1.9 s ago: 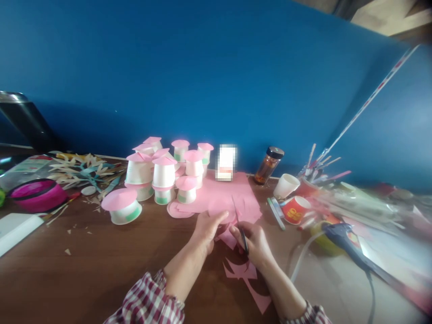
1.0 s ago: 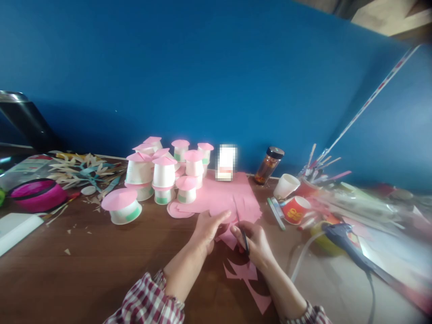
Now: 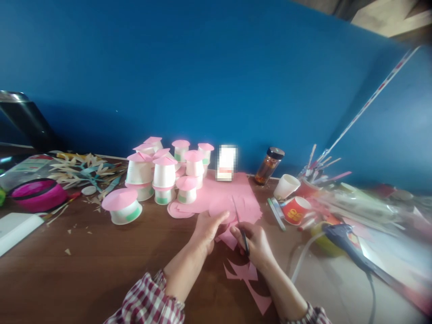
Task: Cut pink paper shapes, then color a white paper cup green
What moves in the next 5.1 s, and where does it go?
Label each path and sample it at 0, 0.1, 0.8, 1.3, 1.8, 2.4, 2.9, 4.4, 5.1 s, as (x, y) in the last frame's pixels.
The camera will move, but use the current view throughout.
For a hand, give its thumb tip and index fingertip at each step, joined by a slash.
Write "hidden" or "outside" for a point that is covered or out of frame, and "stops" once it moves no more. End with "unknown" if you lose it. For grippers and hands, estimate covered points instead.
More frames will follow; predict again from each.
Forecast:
pink paper circle: (222, 210) (222, 210) (221, 210) (221, 209) (222, 210) (221, 210) (219, 210) (162, 216) (174, 213)
left hand: (231, 210)/(225, 214) (231, 211)/(227, 216) (230, 211)/(224, 214) (229, 211)/(224, 213) (231, 212)/(224, 215) (229, 211)/(223, 213) (228, 211)/(220, 212) (160, 218)/(153, 209) (176, 215)/(168, 211)
right hand: (230, 231)/(236, 239) (230, 230)/(235, 239) (231, 230)/(233, 237) (231, 231)/(233, 237) (231, 230)/(236, 239) (232, 231)/(236, 238) (231, 230)/(237, 241) (237, 226)/(248, 234) (231, 230)/(245, 237)

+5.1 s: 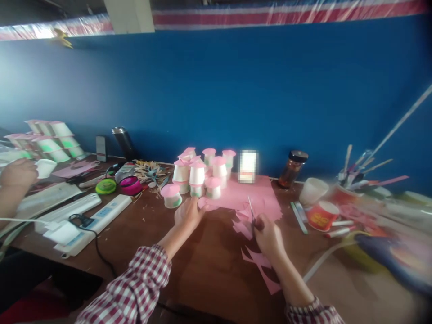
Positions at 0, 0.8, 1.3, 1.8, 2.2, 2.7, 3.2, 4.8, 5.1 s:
black-handled scissors: (253, 216) (235, 249) (228, 290) (240, 302) (266, 261) (275, 197) (273, 198) stops
bunch of pink paper offcuts: (244, 223) (244, 223) (244, 223) (244, 223) (244, 223) (257, 219) (264, 226) (235, 229) (238, 223)
left hand: (205, 206)/(199, 203) (227, 243)/(236, 240) (227, 285)/(229, 289) (240, 307)/(240, 312) (239, 271)/(240, 255) (262, 239)/(252, 212) (253, 231)/(259, 224) (229, 231)/(233, 233) (245, 223)/(238, 231)
right hand: (247, 221)/(259, 230) (222, 256)/(240, 252) outside/(226, 302) outside (260, 262)/(267, 255) (276, 201)/(280, 201) (275, 203)/(277, 202) (241, 236)/(239, 230) (240, 239)/(235, 233)

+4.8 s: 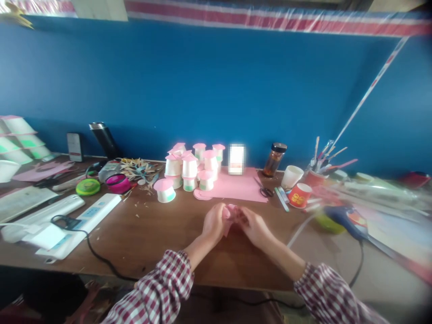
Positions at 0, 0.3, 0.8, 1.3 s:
bunch of pink paper offcuts: (229, 212) (233, 207) (220, 204) (210, 204)
left hand: (224, 216)/(228, 217) (239, 206)/(232, 214) (223, 194)/(225, 195) (209, 185)/(209, 190)
right hand: (236, 217)/(233, 213) (235, 221)/(230, 217) (253, 191)/(253, 192) (242, 194)/(241, 194)

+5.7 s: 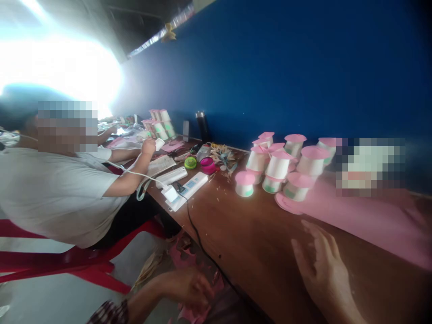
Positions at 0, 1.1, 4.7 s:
left hand: (205, 312)/(213, 308) (314, 218)/(316, 217) (286, 199)/(286, 204)
right hand: (294, 241)/(301, 223) outside (354, 270)/(338, 253)

